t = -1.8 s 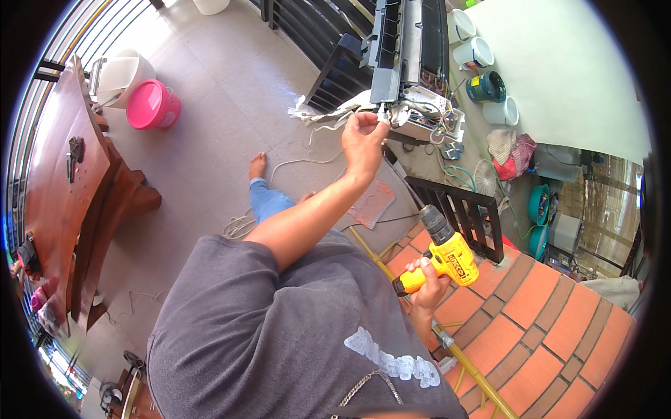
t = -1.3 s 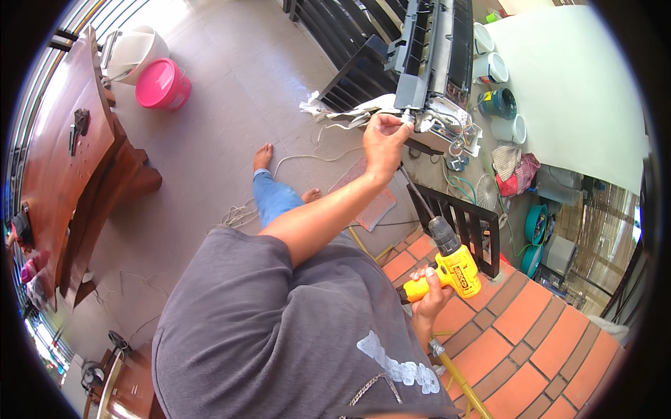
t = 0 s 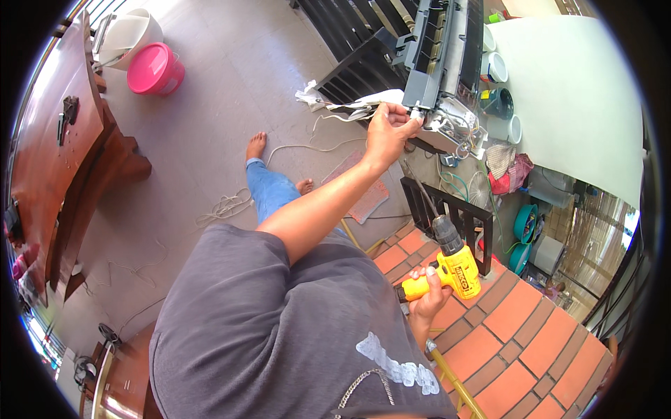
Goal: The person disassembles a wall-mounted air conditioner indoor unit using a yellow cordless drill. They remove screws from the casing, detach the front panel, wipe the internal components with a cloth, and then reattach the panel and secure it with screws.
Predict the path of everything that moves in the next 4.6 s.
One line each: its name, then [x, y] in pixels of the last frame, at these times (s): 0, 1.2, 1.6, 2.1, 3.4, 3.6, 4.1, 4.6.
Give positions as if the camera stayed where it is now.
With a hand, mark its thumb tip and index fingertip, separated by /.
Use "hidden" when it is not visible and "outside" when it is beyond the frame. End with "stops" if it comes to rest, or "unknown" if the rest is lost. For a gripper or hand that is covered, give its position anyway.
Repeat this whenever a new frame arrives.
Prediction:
yellow cordless drill: [457, 269] [464, 274] [464, 271] [464, 272] [468, 273] [470, 270] [458, 257] [413, 243]
left hand: [419, 121]/[407, 117] [423, 128]/[415, 128] [425, 124]/[415, 122] [423, 124]/[414, 119] [426, 125]/[419, 126] [426, 126]/[416, 125] [423, 124]/[414, 102] [411, 121]/[405, 103]
right hand: [431, 270]/[438, 263] [436, 275]/[447, 266] [439, 270]/[445, 265] [439, 271]/[445, 266] [443, 272]/[447, 266] [445, 270]/[446, 268] [434, 249]/[443, 242] [392, 232]/[398, 229]

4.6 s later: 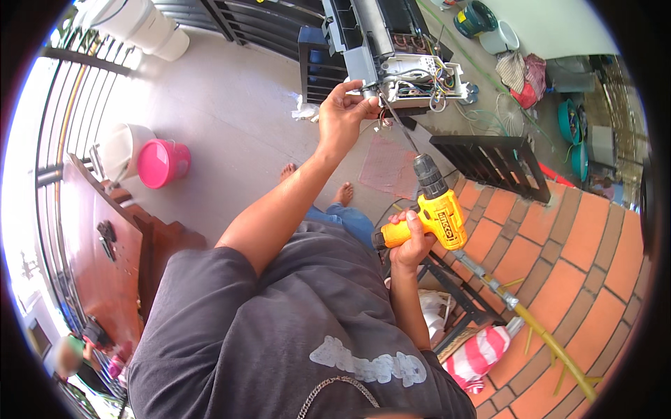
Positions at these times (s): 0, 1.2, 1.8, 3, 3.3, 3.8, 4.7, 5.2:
yellow cordless drill: [438, 216] [417, 238] [408, 243] [398, 220] [397, 217] [395, 217] [394, 218] [398, 211]
left hand: [375, 100]/[363, 84] [372, 108]/[376, 109] [371, 109]/[377, 107] [363, 93]/[370, 100] [363, 90]/[371, 100] [365, 78]/[371, 104] [371, 86]/[370, 105] [360, 81]/[366, 106]
right hand: [411, 214]/[419, 208] [391, 235]/[397, 230] [382, 236]/[386, 234] [371, 211]/[378, 208] [370, 207]/[377, 204] [366, 203]/[372, 199] [368, 207]/[370, 207] [371, 205]/[376, 196]

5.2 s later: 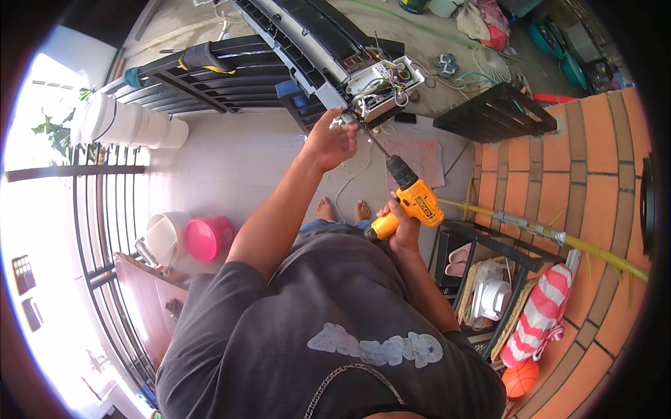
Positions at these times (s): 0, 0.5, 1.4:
yellow cordless drill: [416, 200] [391, 212] [192, 299]
left hand: [338, 109]/[353, 127] [333, 237]/[321, 215] [197, 300]/[208, 303]
right hand: [392, 204]/[394, 195] [383, 229]/[380, 219] [343, 226]/[347, 223]

